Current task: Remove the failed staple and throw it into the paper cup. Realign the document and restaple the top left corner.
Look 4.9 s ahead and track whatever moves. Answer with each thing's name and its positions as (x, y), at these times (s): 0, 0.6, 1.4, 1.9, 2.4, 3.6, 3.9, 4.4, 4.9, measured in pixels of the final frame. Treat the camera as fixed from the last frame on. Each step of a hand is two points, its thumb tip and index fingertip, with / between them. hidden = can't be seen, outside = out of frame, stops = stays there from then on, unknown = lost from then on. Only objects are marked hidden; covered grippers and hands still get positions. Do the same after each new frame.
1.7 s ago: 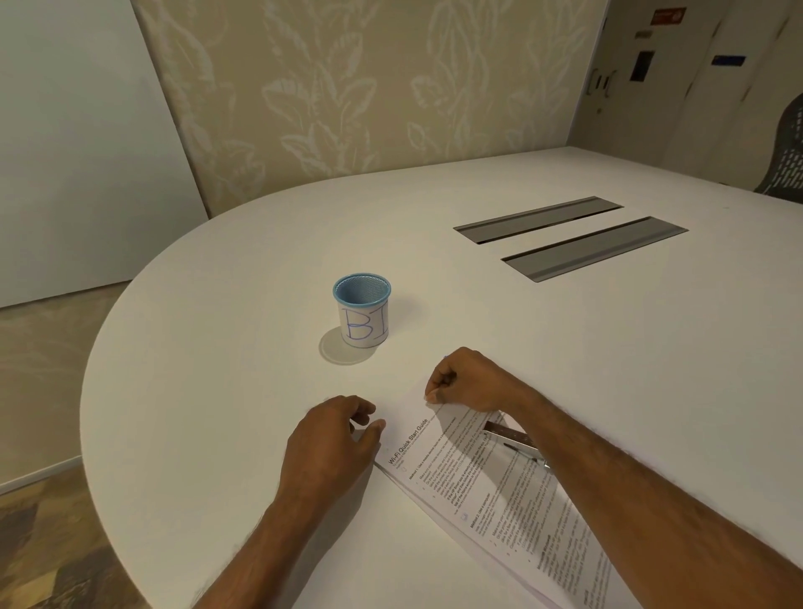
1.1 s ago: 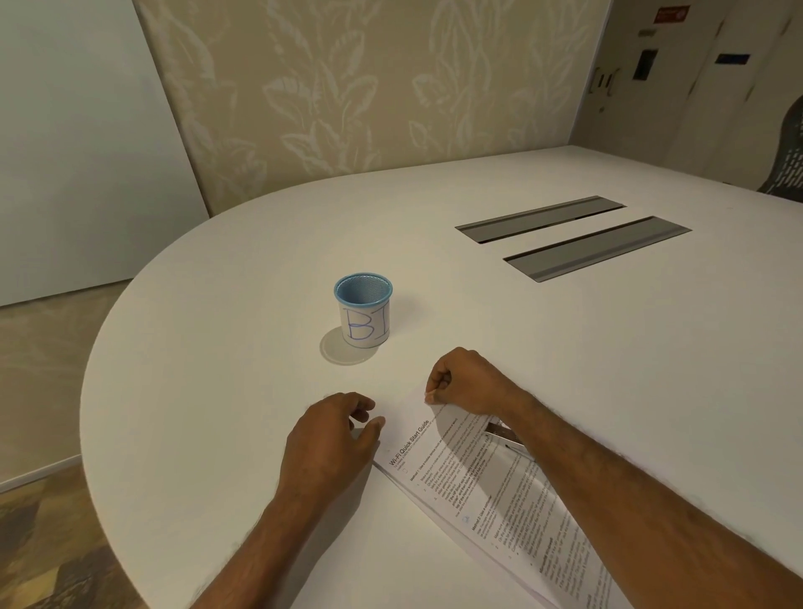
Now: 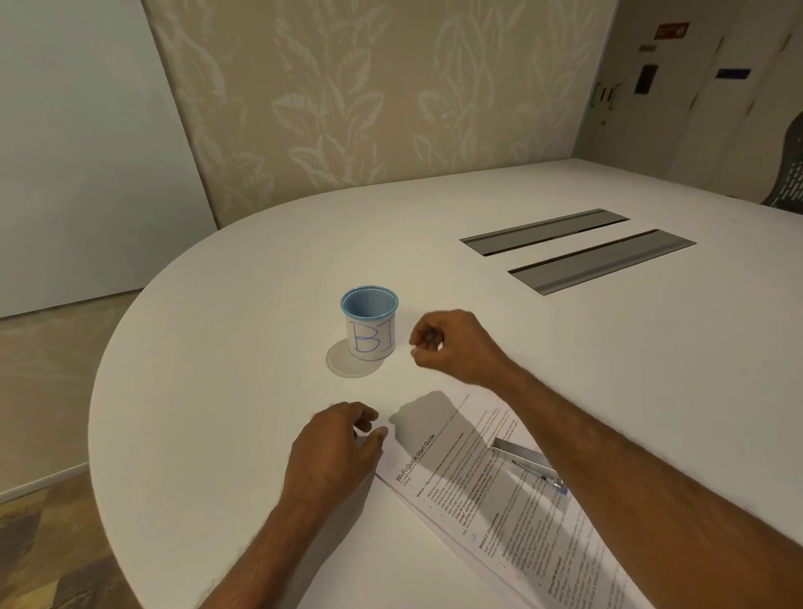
small metal staple: (413, 350) (375, 303) hidden hidden hidden hidden hidden hidden hidden
printed paper document: (512, 512) (512, 512) (512, 512) (512, 512) (512, 512) (520, 486) (504, 433) (507, 376) (501, 390)
silver and blue stapler: (529, 465) (529, 465) (529, 465) (529, 465) (545, 406) (544, 386) stops
left hand: (386, 422)/(378, 409) (386, 413)/(379, 398) (382, 407)/(376, 391) (406, 420)/(387, 397) (445, 449)/(397, 404) (412, 429)/(417, 423) (384, 407)/(393, 391) (380, 402)/(381, 379) (394, 406)/(381, 372)
right hand: (418, 354)/(414, 348) (379, 298)/(376, 298) (379, 273)/(378, 268) (490, 458)/(488, 413) (525, 410)/(523, 394) (530, 423)/(545, 384) (610, 412)/(658, 393) (594, 421)/(597, 396) (576, 431)/(587, 409)

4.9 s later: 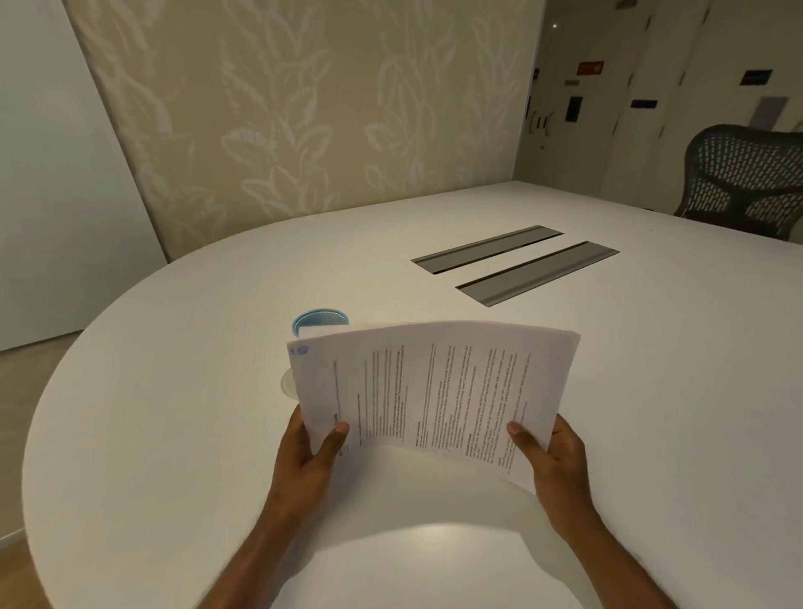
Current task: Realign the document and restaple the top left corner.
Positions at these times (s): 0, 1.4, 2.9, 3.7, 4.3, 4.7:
printed paper document: (433, 392) (456, 378) (438, 492) (436, 491) (441, 499) (446, 499)
silver and blue stapler: (484, 388) (484, 388) (484, 388) (432, 361) (400, 377) (389, 378)
left hand: (345, 420)/(331, 389) (376, 354)/(384, 338) (361, 431)/(368, 458) (363, 429)/(369, 452) (371, 428)/(376, 443) (377, 426)/(379, 438)
right hand: (511, 426)/(519, 404) (510, 398)/(510, 380) (473, 376)/(479, 365) (434, 350)/(411, 359) (399, 368)/(395, 369) (387, 370)/(384, 372)

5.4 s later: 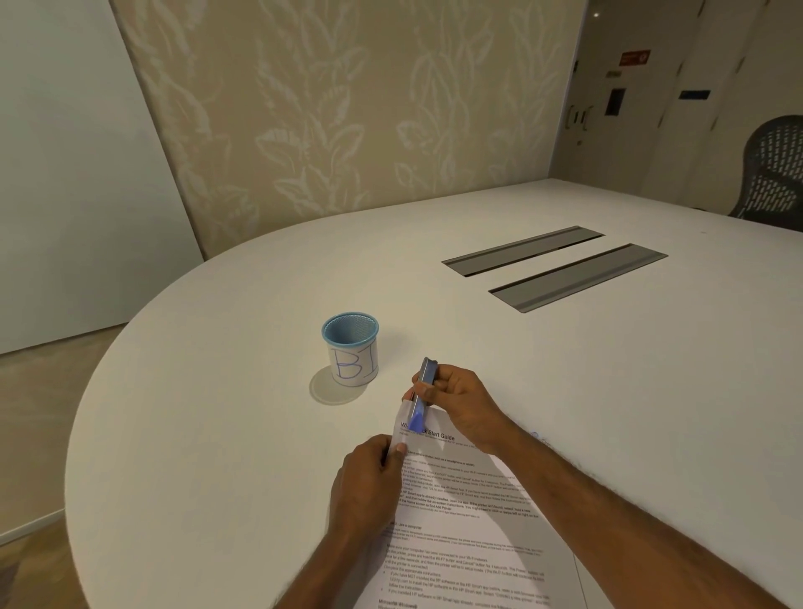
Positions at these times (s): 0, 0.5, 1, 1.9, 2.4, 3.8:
printed paper document: (477, 522) (477, 526) (471, 524) (467, 499) (449, 470) (430, 495)
silver and blue stapler: (423, 394) (425, 398) (520, 386) (559, 421) stops
left hand: (407, 438)/(411, 450) (407, 441)/(410, 452) (400, 441)/(401, 471) (389, 426)/(403, 442) (369, 394)/(382, 393) (356, 437)/(355, 435)
right hand: (418, 381)/(413, 388) (422, 385)/(412, 386) (498, 382)/(520, 395) (517, 436)/(533, 415) (512, 443)/(506, 424) (480, 456)/(488, 429)

